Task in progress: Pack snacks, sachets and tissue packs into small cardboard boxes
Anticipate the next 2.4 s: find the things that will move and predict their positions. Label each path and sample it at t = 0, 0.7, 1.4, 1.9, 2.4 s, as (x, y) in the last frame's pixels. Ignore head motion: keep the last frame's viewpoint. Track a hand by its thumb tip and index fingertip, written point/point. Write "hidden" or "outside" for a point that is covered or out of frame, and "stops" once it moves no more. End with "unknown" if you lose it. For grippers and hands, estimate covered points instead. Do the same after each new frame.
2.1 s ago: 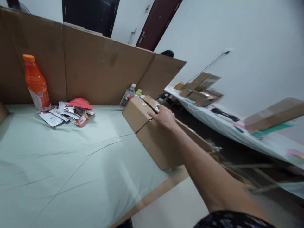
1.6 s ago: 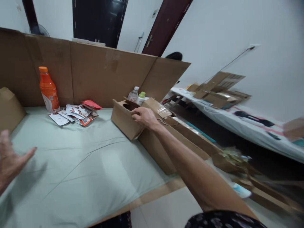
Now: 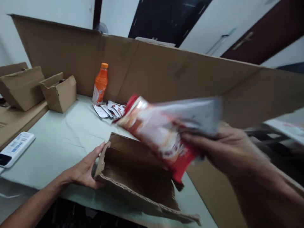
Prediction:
small cardboard box with torn flaps: (138, 177) (76, 111) (77, 95) stops
red and white snack packet: (124, 152) (130, 111) stops
left hand: (102, 187)/(102, 142) (71, 124)/(50, 105) (80, 106)/(63, 94) (88, 126)/(82, 113) (103, 185)/(107, 158)

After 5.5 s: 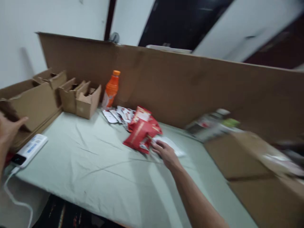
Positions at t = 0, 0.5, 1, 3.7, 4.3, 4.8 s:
long taped cardboard box: (266, 203) outside (259, 222) hidden hidden (61, 108)
small taped cardboard box: (242, 157) (242, 157) (242, 157) (242, 157) (265, 152) (259, 159)
purple tissue pack: hidden hidden hidden (178, 168) (185, 165) (185, 165)
red snack bag: (141, 136) (151, 132) stops
right hand: (149, 142)/(150, 141) outside (272, 216)/(258, 209) (166, 152)/(162, 135) (265, 154)/(291, 151) (276, 160)/(292, 164)

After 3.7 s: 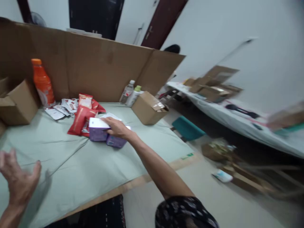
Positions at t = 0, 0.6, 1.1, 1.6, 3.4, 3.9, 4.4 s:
small taped cardboard box: (149, 108) (150, 106) (150, 111) (166, 172) (89, 180) (86, 172) (84, 163)
clear multicolored snack bag: hidden hidden hidden hidden (61, 95) (57, 119) (57, 119)
right hand: (106, 131)/(100, 119) (151, 107)/(158, 102) (155, 109)/(160, 108) (191, 188)/(195, 173) (65, 95)/(69, 98) (89, 147)/(85, 141) (106, 174)/(101, 173)

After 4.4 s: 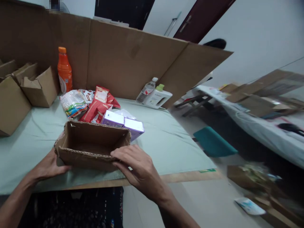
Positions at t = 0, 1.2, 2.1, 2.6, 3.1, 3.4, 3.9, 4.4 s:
small taped cardboard box: (94, 147) (95, 150) (93, 154) (97, 153) (90, 158) (90, 160) (91, 158) (87, 155)
purple tissue pack: (134, 128) hidden (82, 145) stops
purple tissue pack: (113, 120) (113, 120) (113, 120) (114, 118) (136, 112) (110, 140) (110, 144) (107, 151)
left hand: (71, 163)/(70, 139) (66, 160)/(77, 161) (61, 166)/(69, 167) (63, 162)/(78, 154) (64, 159)/(68, 162) (64, 160)/(68, 162) (63, 163)/(69, 160) (62, 159)/(76, 142)

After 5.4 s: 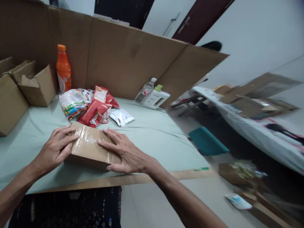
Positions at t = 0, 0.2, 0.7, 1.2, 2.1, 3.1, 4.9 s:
small cardboard box with torn flaps: (39, 86) (39, 86) (39, 86) (39, 86) (42, 91) hidden (85, 148)
small taped cardboard box: (91, 147) (102, 153) (171, 121) (167, 112) stops
left hand: (70, 143)/(79, 138) (80, 150)/(90, 140) (95, 150)/(98, 142) (93, 157)/(99, 146) (45, 99)/(21, 89) unknown
right hand: (106, 171)/(97, 144) (121, 177)/(109, 154) (179, 123)/(181, 119) (179, 109)/(179, 104) (107, 142)/(107, 135) (106, 138)/(106, 133) (91, 103)/(92, 105)

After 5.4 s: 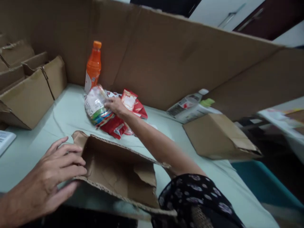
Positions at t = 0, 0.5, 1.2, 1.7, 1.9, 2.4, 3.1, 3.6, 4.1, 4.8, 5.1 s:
small cardboard box with torn flaps: (119, 172) (104, 181) (125, 187) (134, 191) (143, 207) (142, 189) outside (298, 205) stops
long taped cardboard box: (25, 98) (25, 98) (25, 98) (25, 98) (25, 98) (25, 98) (25, 98) (25, 98) (16, 101) (111, 178) (111, 184)
clear multicolored snack bag: (98, 106) (233, 135) (125, 183) (125, 183) hidden hidden hidden hidden hidden hidden hidden
red snack bag: (115, 126) (115, 126) (115, 126) (115, 126) (115, 126) (115, 126) (115, 126) (115, 126) (115, 126) (115, 126) (121, 123)
left hand: (75, 177)/(87, 180) (73, 179)/(83, 181) (79, 185)/(75, 156) (91, 179)/(96, 164) (93, 169)/(99, 155) (93, 163)/(106, 158) (111, 170)/(118, 162) (88, 158)/(94, 149) (10, 99)/(9, 95) (61, 174)/(74, 179) (55, 178)/(74, 178)
right hand: (104, 105)/(104, 106) (238, 184)/(226, 197) (150, 165)/(139, 150) (143, 148)/(148, 156) (147, 163)/(137, 160) (135, 212)/(125, 164) (288, 203)/outside (173, 176)/(168, 163) (96, 191)/(93, 171) (132, 129)/(132, 129) (125, 123)/(126, 123)

